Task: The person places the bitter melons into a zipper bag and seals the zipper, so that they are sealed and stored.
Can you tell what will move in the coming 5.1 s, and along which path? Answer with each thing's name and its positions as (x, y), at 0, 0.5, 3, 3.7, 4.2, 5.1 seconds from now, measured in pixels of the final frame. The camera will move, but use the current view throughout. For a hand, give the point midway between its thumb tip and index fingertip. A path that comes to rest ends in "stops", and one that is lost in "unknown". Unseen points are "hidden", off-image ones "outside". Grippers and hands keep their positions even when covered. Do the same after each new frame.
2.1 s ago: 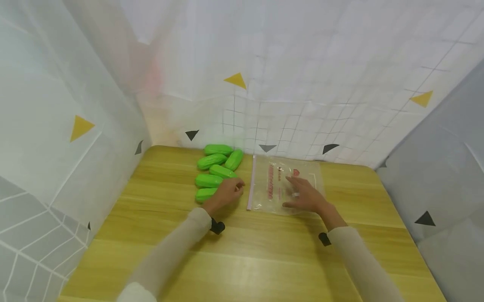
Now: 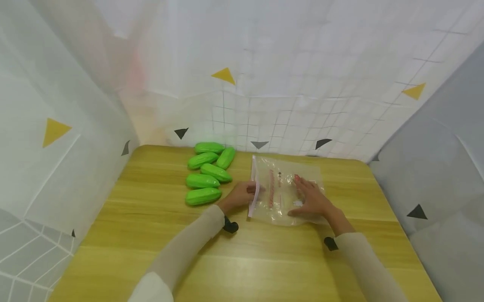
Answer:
clear zipper bag: (286, 190) (286, 190) (285, 196) (288, 193) (289, 197) (291, 210)
left hand: (267, 193) (276, 200) (287, 198) (292, 188) (296, 207) (295, 208)

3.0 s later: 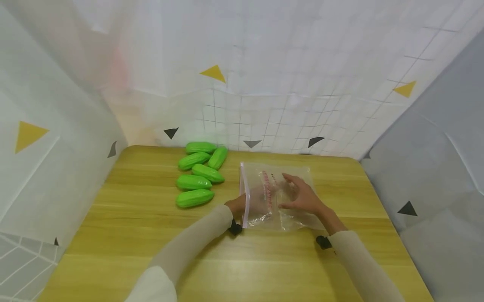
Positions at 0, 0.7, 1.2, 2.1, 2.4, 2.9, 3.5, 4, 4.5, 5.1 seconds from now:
clear zipper bag: (278, 196) (281, 193) (282, 197) (285, 210) (285, 211) (284, 209) (280, 207) stops
left hand: (280, 198) (285, 188) (289, 207) stops
right hand: (286, 190) (294, 187) (293, 190) (299, 200) (295, 202) (292, 203) (286, 201) (288, 199) (298, 193) (304, 186)

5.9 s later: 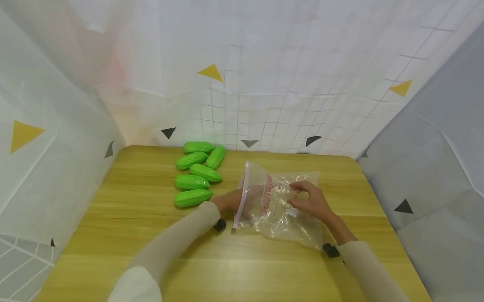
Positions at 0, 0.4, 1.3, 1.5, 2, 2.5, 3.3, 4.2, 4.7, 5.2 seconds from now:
green bitter melon: (206, 173) (206, 173) (206, 173) (206, 173) (206, 173) (208, 175) (207, 177) (208, 177) (215, 177) (215, 180)
left hand: (266, 205) (266, 205) (262, 203) (263, 202) (244, 187) (213, 173) (212, 177) (213, 176) (222, 175) (221, 177)

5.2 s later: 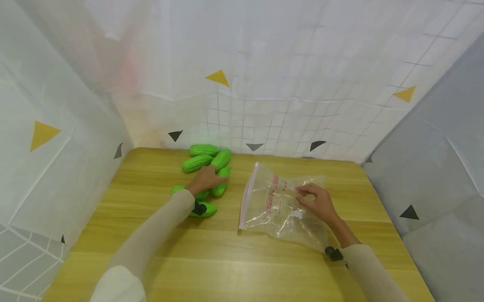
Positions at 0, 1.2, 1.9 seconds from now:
green bitter melon: (221, 182) (243, 185) (249, 187)
left hand: (226, 179) (247, 182) (254, 186)

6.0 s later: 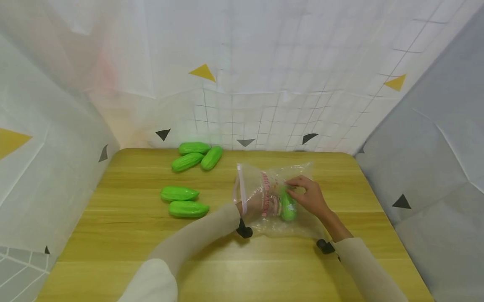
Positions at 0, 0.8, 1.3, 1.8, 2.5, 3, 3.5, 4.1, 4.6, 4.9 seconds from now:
green bitter melon: (187, 161) (187, 161) (187, 161) (190, 161) (188, 167) (189, 170) (193, 171) (206, 170) (223, 177) (232, 180)
left hand: (260, 176) (259, 194) (231, 176) (202, 154) (195, 160) (196, 164) (201, 163) (214, 159) (230, 169) (237, 173)

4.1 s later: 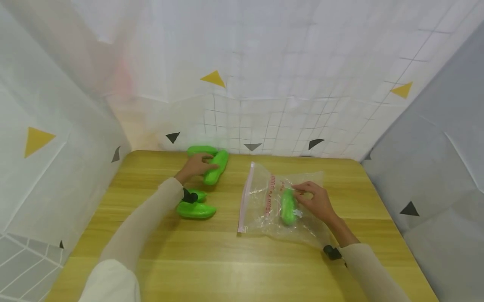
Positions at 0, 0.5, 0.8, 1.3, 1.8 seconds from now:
green bitter melon: (214, 172) (230, 179) (239, 183) (244, 185) (247, 189)
left hand: (221, 162) (237, 172) (244, 176) (247, 181) (249, 182)

